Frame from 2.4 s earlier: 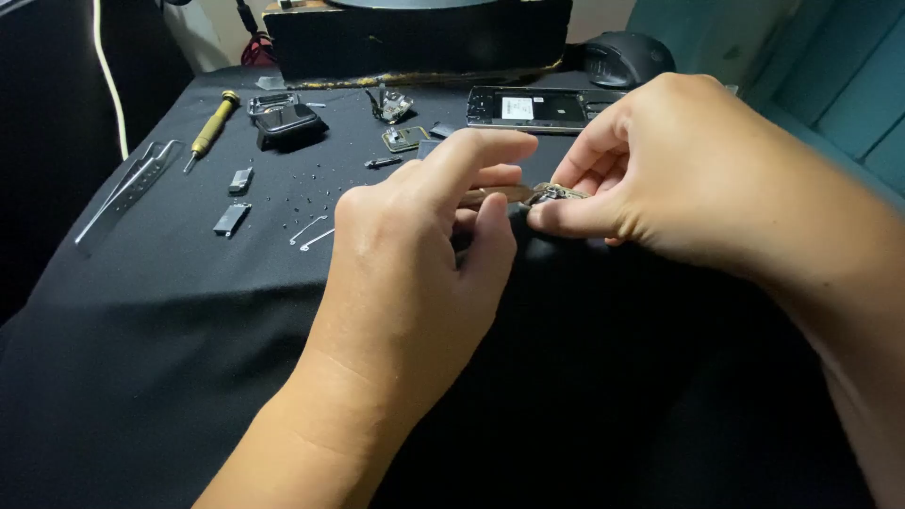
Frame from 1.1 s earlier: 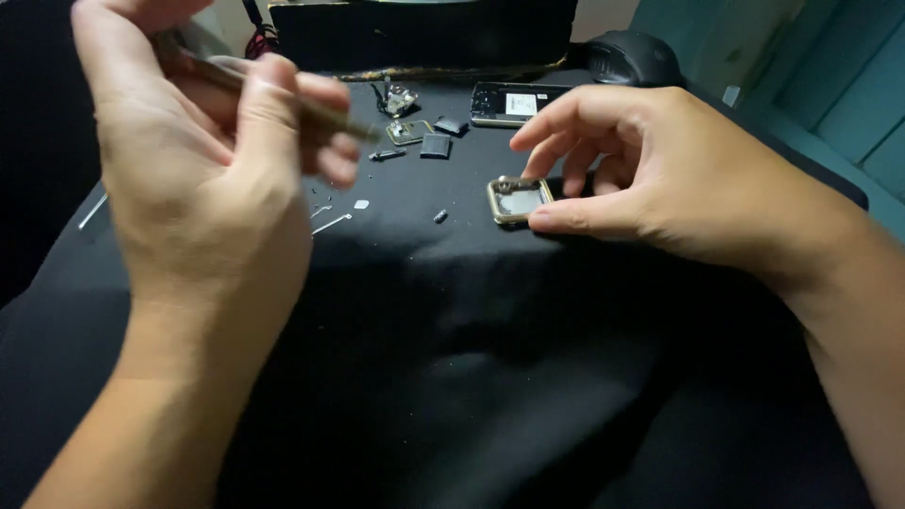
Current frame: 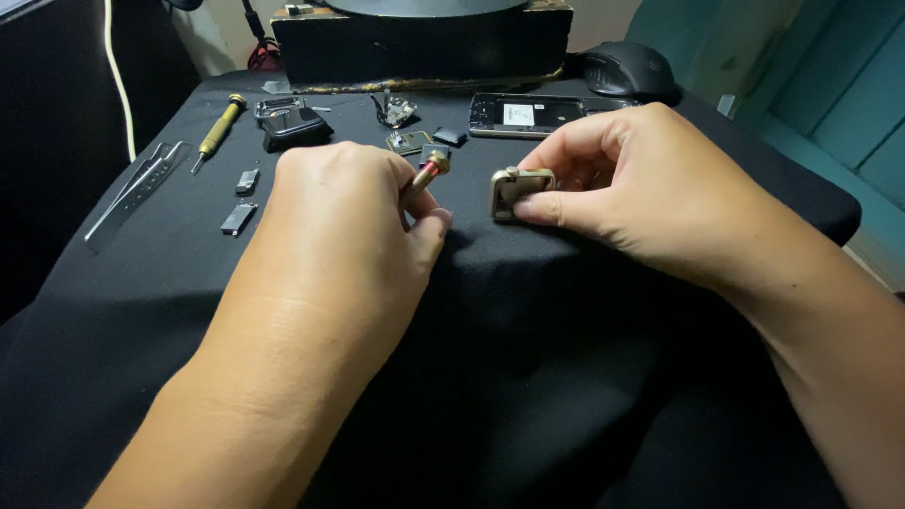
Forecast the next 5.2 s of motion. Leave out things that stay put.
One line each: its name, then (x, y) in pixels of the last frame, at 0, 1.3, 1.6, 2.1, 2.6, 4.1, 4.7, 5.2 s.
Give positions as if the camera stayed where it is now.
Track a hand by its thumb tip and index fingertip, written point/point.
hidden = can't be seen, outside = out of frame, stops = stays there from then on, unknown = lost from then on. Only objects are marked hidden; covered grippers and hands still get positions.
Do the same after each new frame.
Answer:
brass screwdriver with red band: (416, 185) (391, 164) (399, 168) (383, 171) (379, 175) (390, 175) (360, 154) (371, 158)
gold smartwatch case: (520, 192) (486, 195) (488, 193) (486, 203) (481, 202) (492, 172) (483, 142) (477, 156)
left hand: (438, 216)/(439, 233) (474, 162)/(456, 173) (483, 167)/(465, 178) (486, 185)/(482, 194) (479, 174)/(482, 186) (483, 159)/(476, 151) (450, 123)/(457, 143) (452, 147)/(459, 193)
right hand: (518, 214)/(506, 198) (508, 212)/(481, 208) (516, 212)/(478, 206) (501, 213)/(478, 215) (495, 213)/(479, 213) (494, 183)/(471, 165) (478, 197)/(478, 170) (477, 185)/(450, 148)

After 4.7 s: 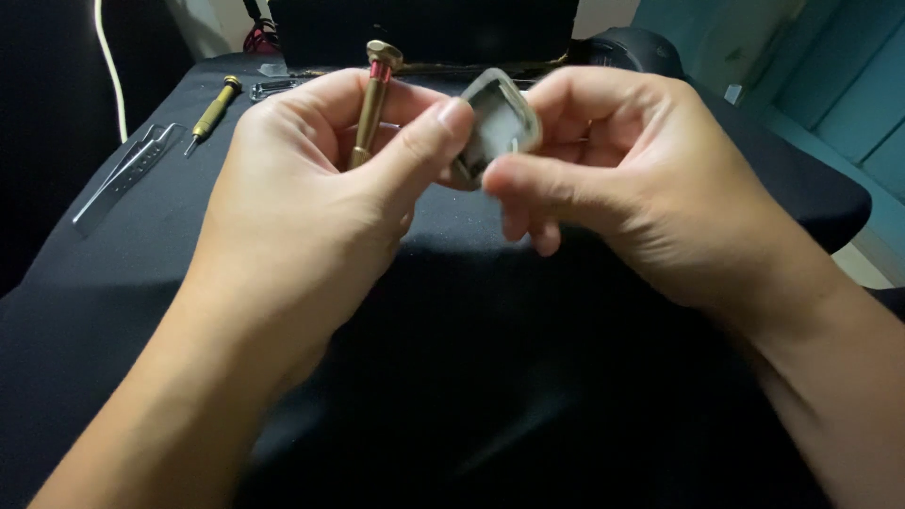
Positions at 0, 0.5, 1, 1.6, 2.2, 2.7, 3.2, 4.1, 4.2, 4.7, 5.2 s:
brass screwdriver with red band: (365, 139) (376, 144) (385, 123) (129, 93) (142, 97) (167, 99) (197, 104) (206, 94) (216, 92) (318, 124) (321, 139)
gold smartwatch case: (493, 127) (486, 142) (484, 146) (520, 137) (536, 120) (538, 119) (536, 120) (533, 124) stops
left hand: (460, 106)/(466, 129) (461, 133)/(467, 181) (446, 114)/(467, 147) (13, 35)/(90, 49) (207, 96)/(151, 74) (215, 103)/(187, 82) (254, 109)/(229, 96) (248, 99)/(209, 74) (252, 91)/(228, 74) (352, 110)/(346, 128) (360, 143)/(341, 143)
right hand: (488, 185)/(487, 157) (488, 172)/(458, 134) (493, 136)/(465, 154) (518, 136)/(520, 140) (525, 129)/(555, 122) (530, 133)/(567, 120) (527, 136)/(559, 121) (527, 135)/(560, 124) (526, 134)/(559, 123) (521, 139)/(553, 123) (520, 139)/(559, 123)

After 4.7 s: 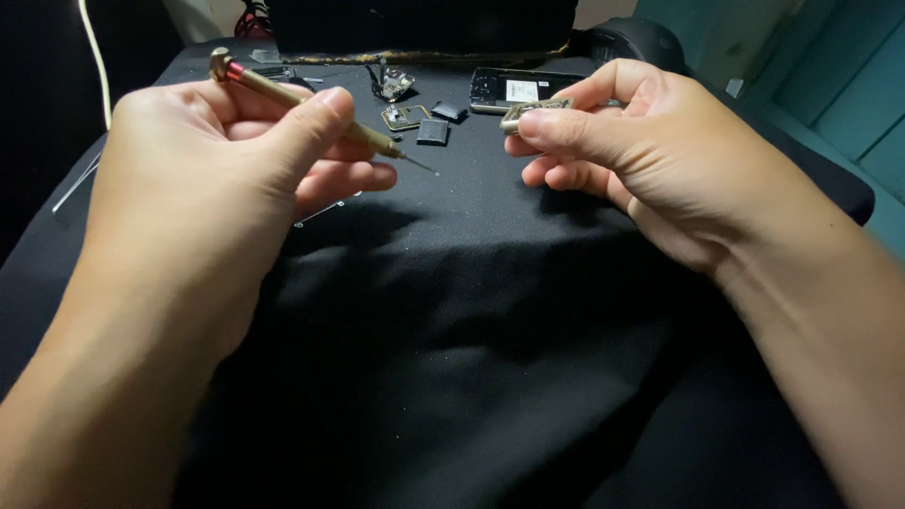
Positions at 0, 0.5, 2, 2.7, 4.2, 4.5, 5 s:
brass screwdriver with red band: (314, 109) (318, 126) (302, 127) (301, 125) (433, 79) (437, 83) (444, 84)
gold smartwatch case: (533, 113) (532, 113) (529, 115) (531, 116) (515, 128) stops
left hand: (350, 95)/(343, 114) (357, 130)/(338, 129) (349, 112)/(307, 125) (345, 112)/(303, 118) (478, 68)/(406, 57) (484, 74)/(412, 62) (493, 75)/(421, 63)
right hand: (524, 128)/(557, 113) (523, 129)/(563, 112) (519, 132)/(552, 114) (519, 132)/(557, 114) (491, 133)/(517, 144) stops

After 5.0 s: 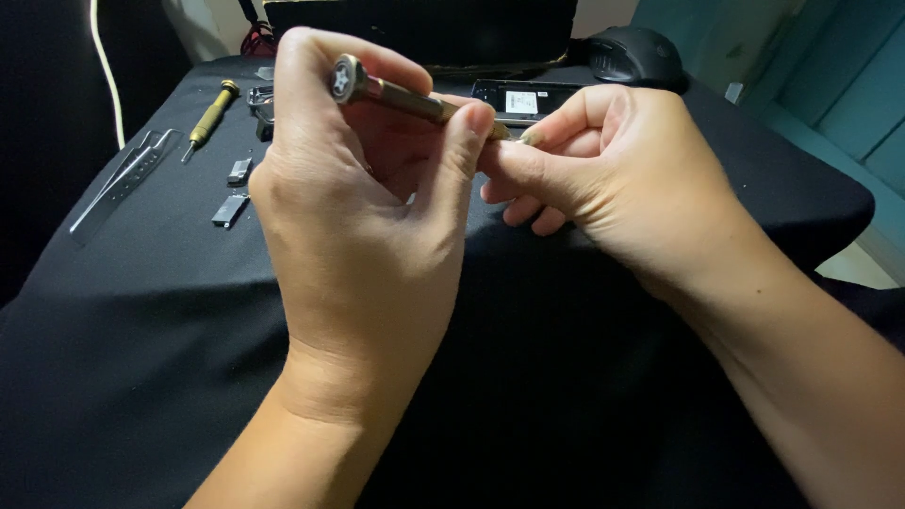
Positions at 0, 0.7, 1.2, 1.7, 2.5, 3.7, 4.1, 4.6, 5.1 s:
brass screwdriver with red band: (436, 110) (454, 125) (458, 136) (458, 134) (415, 120) (163, 65) (129, 107) (161, 119) (191, 102)
gold smartwatch case: (512, 144) (517, 146) (518, 144) (516, 146) (501, 144) (501, 149) (502, 145) (488, 183) (489, 179)
left hand: (483, 100)/(412, 92) (477, 123)/(470, 81) (482, 119)/(482, 94) (468, 143)/(490, 74) (443, 100)/(417, 30) (155, 6)/(162, 28) (142, 72)/(93, 34) (171, 89)/(114, 52) (199, 69)/(148, 37)
right hand: (483, 154)/(509, 160) (473, 152)/(517, 159) (475, 155)/(522, 153) (473, 154)/(523, 156) (485, 152)/(509, 156) (482, 154)/(507, 160) (486, 149)/(512, 152) (471, 198)/(512, 186) (475, 200)/(507, 180)

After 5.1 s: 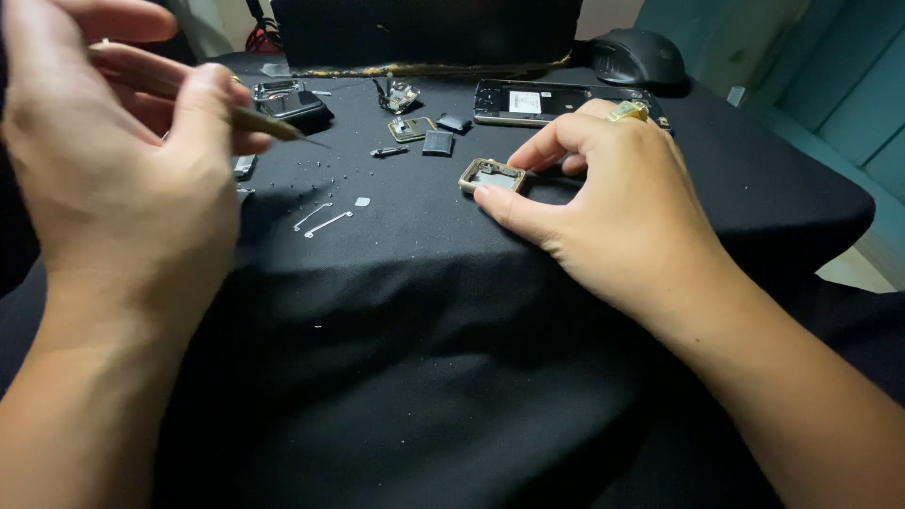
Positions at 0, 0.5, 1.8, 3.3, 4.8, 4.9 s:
brass screwdriver with red band: (198, 96) (256, 121) (346, 134) (350, 136) stops
left hand: (206, 63)/(156, 31) (290, 101)/(249, 67) (358, 90)/(322, 72) (364, 94)/(324, 78) (372, 99)/(332, 78) (370, 96)/(332, 77)
right hand: (478, 199)/(510, 179) (477, 201)/(513, 175) (457, 183)/(479, 185) (457, 192)/(479, 188) (455, 200)/(482, 193) (455, 203)/(480, 185)

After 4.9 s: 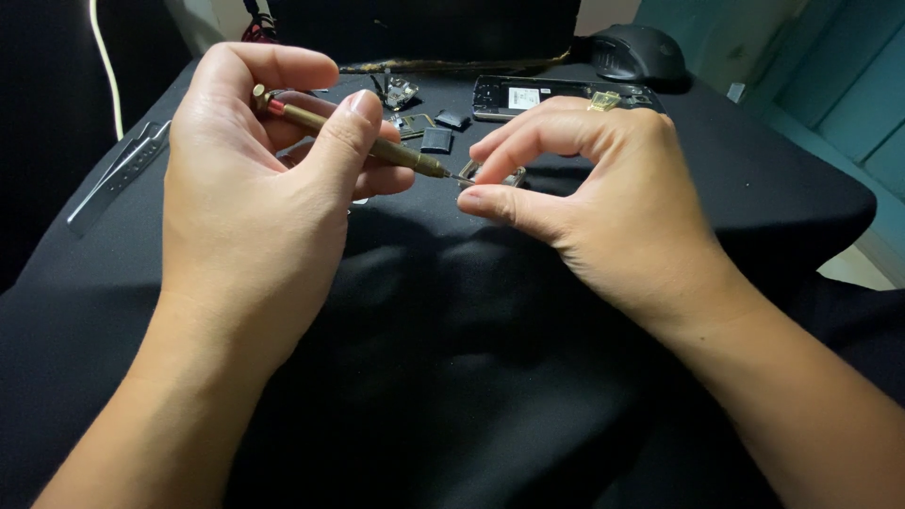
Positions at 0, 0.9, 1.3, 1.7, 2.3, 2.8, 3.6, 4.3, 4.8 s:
brass screwdriver with red band: (353, 137) (420, 152) (428, 157) (422, 158) (425, 157) (435, 163) (434, 175) stops
gold smartwatch case: (492, 177) (518, 192) stops
left hand: (371, 95)/(332, 75) (435, 122)/(412, 96) (447, 130)/(425, 105) (436, 126)/(412, 102) (446, 129)/(422, 107) (459, 122)/(449, 139) (455, 149)/(473, 142) stops
right hand: (457, 203)/(482, 185) (503, 231)/(480, 119) (515, 225)/(489, 136) (532, 219)/(500, 149) (531, 220)/(505, 164) stops

